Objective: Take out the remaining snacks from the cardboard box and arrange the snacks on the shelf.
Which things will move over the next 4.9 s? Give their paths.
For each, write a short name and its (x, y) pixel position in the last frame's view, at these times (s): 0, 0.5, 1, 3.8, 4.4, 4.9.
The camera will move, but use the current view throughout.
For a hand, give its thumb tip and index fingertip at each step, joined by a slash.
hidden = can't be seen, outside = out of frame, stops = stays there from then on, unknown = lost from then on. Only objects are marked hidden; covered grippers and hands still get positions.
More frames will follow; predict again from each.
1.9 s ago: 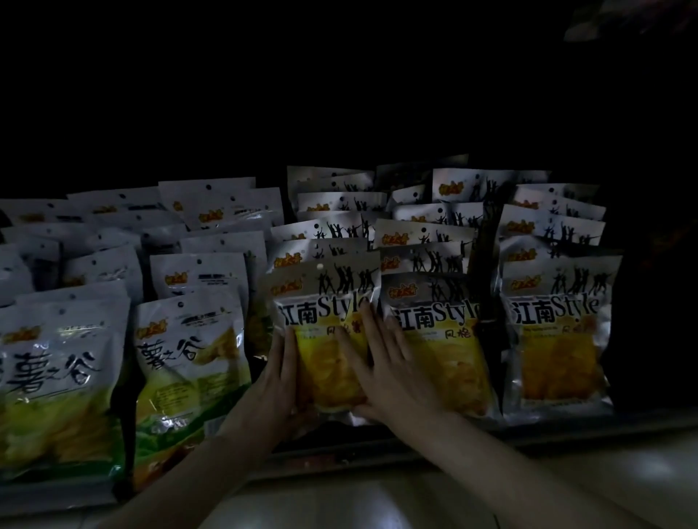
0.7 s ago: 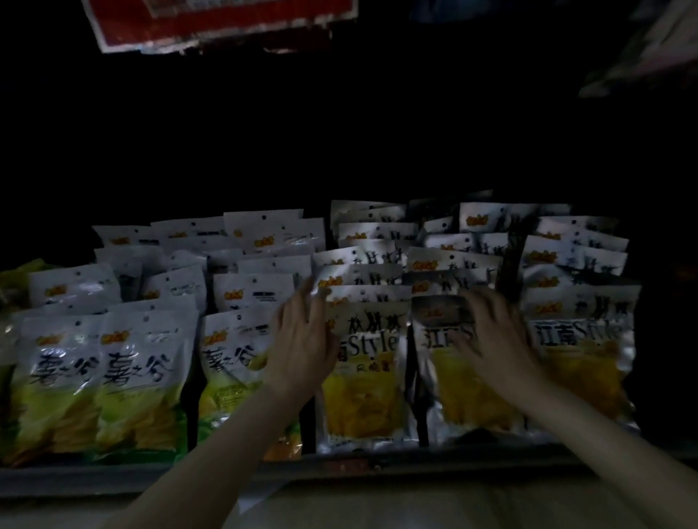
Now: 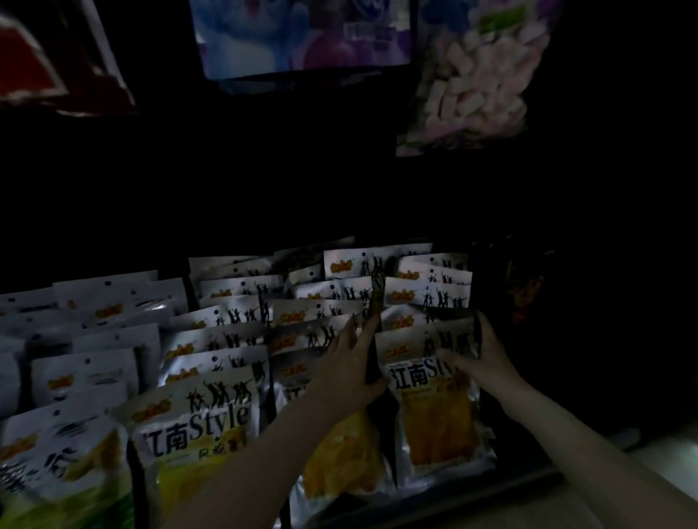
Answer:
Jiangnan Style snack pouch with bent top: (420, 319) (420, 319) (420, 319) hidden (431, 342) (407, 322)
silver Jiangnan Style snack pouch: (428, 294) (405, 300) (411, 301) hidden (485, 310) (485, 310)
left hand: (393, 373)/(382, 306) (409, 351)/(383, 297) (394, 303)/(377, 265) unknown
right hand: (431, 349)/(473, 306) (433, 339)/(460, 314) (461, 302)/(493, 280) unknown

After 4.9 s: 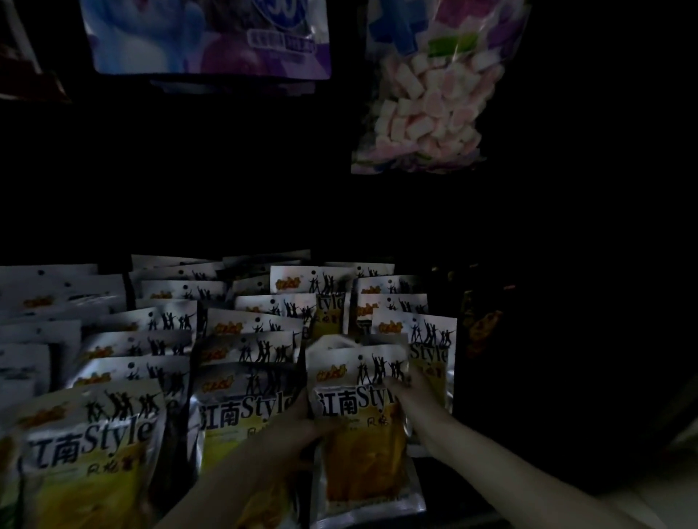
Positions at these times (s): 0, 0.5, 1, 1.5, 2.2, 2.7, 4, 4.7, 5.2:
orange and silver Jiangnan Style snack pouch: (363, 434) (431, 434) (410, 413) (414, 424) (420, 425) (382, 355) stops
Jiangnan Style snack pouch with bent top: (344, 347) (410, 343) (392, 327) (399, 333) (396, 334) (389, 332) stops
silver Jiangnan Style snack pouch: (417, 349) (416, 328) (400, 313) (390, 310) stops
silver Jiangnan Style snack pouch: (246, 349) (246, 349) (246, 349) (246, 349) (246, 349) (259, 348) (259, 335) stops
silver Jiangnan Style snack pouch: (311, 280) (311, 280) (311, 280) (311, 280) (311, 280) (311, 280) (311, 280) (300, 286) (286, 288)
left hand: (352, 422)/(338, 384) (422, 431)/(375, 373) (409, 434)/(373, 370) (430, 462)/(389, 383) (406, 357)/(365, 320) (256, 346)/(220, 303) (269, 321)/(260, 315) (275, 320)/(283, 317) (254, 303)/(253, 288)
right hand: (382, 371)/(389, 358) (429, 394)/(462, 357) (403, 402)/(445, 347) (416, 459)/(457, 372) (410, 355)/(442, 314) (277, 361)/(312, 309) (305, 316)/(318, 272) (303, 291)/(302, 258) (305, 300)/(290, 274)

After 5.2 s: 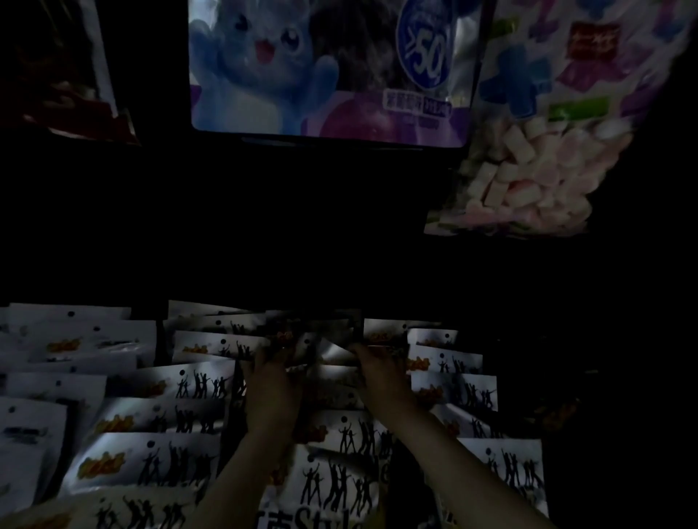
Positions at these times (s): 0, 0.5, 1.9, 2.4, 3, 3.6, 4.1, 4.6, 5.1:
yellow and silver Jiangnan Style snack pouch: (322, 491) (322, 491) (322, 491) (322, 491) outside outside outside outside outside
silver Jiangnan Style snack pouch: (344, 433) (344, 433) (344, 433) (344, 433) (311, 435) (297, 451) (308, 442) (300, 429) (331, 436)
silver Jiangnan Style snack pouch: (333, 351) (330, 359) (303, 357) stops
left hand: (298, 367)/(295, 348) (297, 363)/(304, 357) (259, 358)/(260, 364) (261, 368)/(270, 358) (250, 449)/(262, 444) (271, 443)/(280, 445) (267, 426)/(264, 440) (271, 449)/(259, 450) (347, 417)/(341, 377)
right hand: (355, 368)/(339, 335) (355, 362)/(344, 345) (335, 370)/(336, 355) (363, 382)/(360, 368) (349, 379)/(348, 382) (334, 417)/(341, 409) (341, 382)/(341, 379) (343, 440)/(347, 435) (429, 400)/(424, 389)

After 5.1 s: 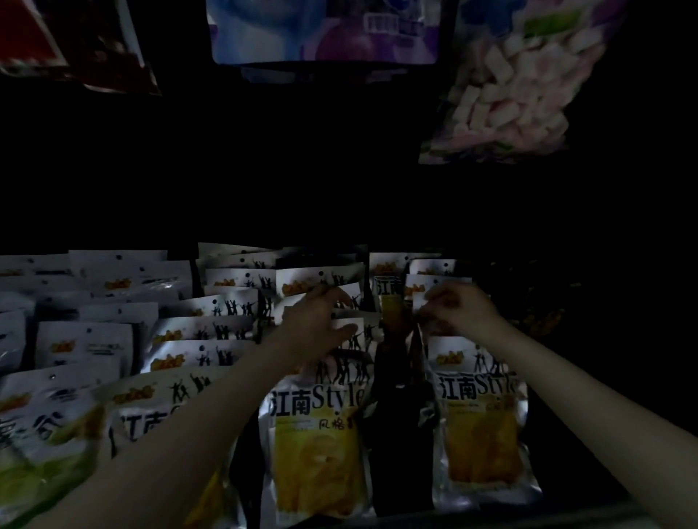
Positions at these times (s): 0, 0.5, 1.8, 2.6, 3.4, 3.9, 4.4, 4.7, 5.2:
yellow and silver Jiangnan Style snack pouch: (316, 436) (316, 436) (316, 436) (316, 436) (316, 436) (316, 436) (326, 438) (323, 437) (317, 401)
orange and silver Jiangnan Style snack pouch: (482, 420) (477, 414) (434, 403) (434, 403) (434, 403) (425, 427) (422, 428) (426, 428) (432, 388)
Jiangnan Style snack pouch with bent top: (454, 328) (457, 330) (409, 340) stops
silver Jiangnan Style snack pouch: (456, 306) (456, 306) (434, 318) (433, 313) (428, 313) (428, 313) (428, 313) (428, 313) (417, 313)
silver Jiangnan Style snack pouch: (344, 330) (313, 334) stops
left hand: (356, 320)/(350, 293) (448, 377)/(442, 316) (424, 299)/(417, 264) (428, 306)/(400, 284) (415, 431)/(430, 366) (389, 459)/(402, 396) (352, 489)/(375, 368) (385, 418)/(369, 337) (410, 302)/(389, 279)
right hand: (425, 307)/(422, 300) (468, 379)/(493, 316) (467, 285)/(464, 272) (466, 282)/(456, 282) (482, 412)/(494, 325) (434, 450)/(449, 358) (416, 412)/(459, 332) (414, 390)/(443, 314) (429, 301)/(435, 277)

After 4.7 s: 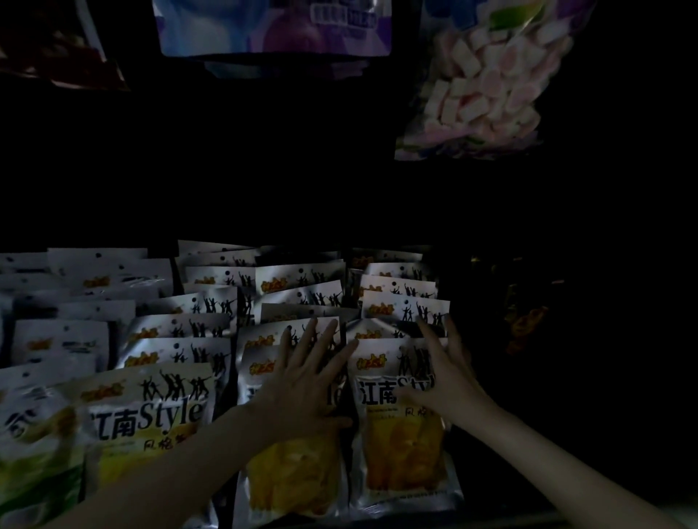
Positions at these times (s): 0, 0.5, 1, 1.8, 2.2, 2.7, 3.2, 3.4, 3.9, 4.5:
yellow and silver Jiangnan Style snack pouch: (292, 434) (292, 399) stops
orange and silver Jiangnan Style snack pouch: (401, 425) (406, 383) stops
left hand: (356, 415)/(344, 334) (382, 299)/(368, 276) (366, 291)/(370, 282) (209, 327)/(225, 320) (136, 366)/(156, 342) (120, 328)/(138, 297) (168, 315)/(181, 316) (187, 314)/(199, 308) (167, 328)/(182, 315) (166, 292)/(180, 284)
right hand: (388, 387)/(419, 310) (407, 298)/(414, 274) (414, 295)/(407, 290) (286, 301)/(282, 284) (198, 362)/(203, 358) (198, 308)/(204, 281) (252, 304)/(246, 293) (251, 303)/(247, 305) (217, 284)/(217, 283) (216, 261)/(216, 262)

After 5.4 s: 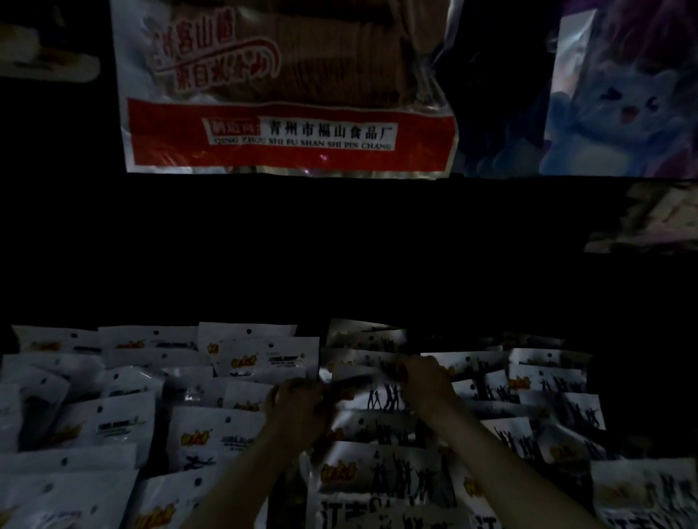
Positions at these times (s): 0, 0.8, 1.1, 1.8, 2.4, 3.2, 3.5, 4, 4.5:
yellow and silver Jiangnan Style snack pouch: (382, 518) (382, 518) (382, 518) (382, 518) (382, 518) (382, 518) outside outside outside
left hand: (328, 389)/(332, 389) (322, 391)/(336, 403) (307, 391)/(309, 392) (338, 413)/(335, 397) (329, 416)/(326, 421) (325, 515)/(332, 501) (330, 488)/(329, 491) outside/(340, 517) outside/(352, 470)
right hand: (413, 375)/(398, 365) (379, 373)/(380, 377) (394, 364)/(389, 351) (390, 406)/(396, 415) (400, 387)/(391, 378) outside (391, 525)/outside outside/(392, 456) outside/(398, 468)

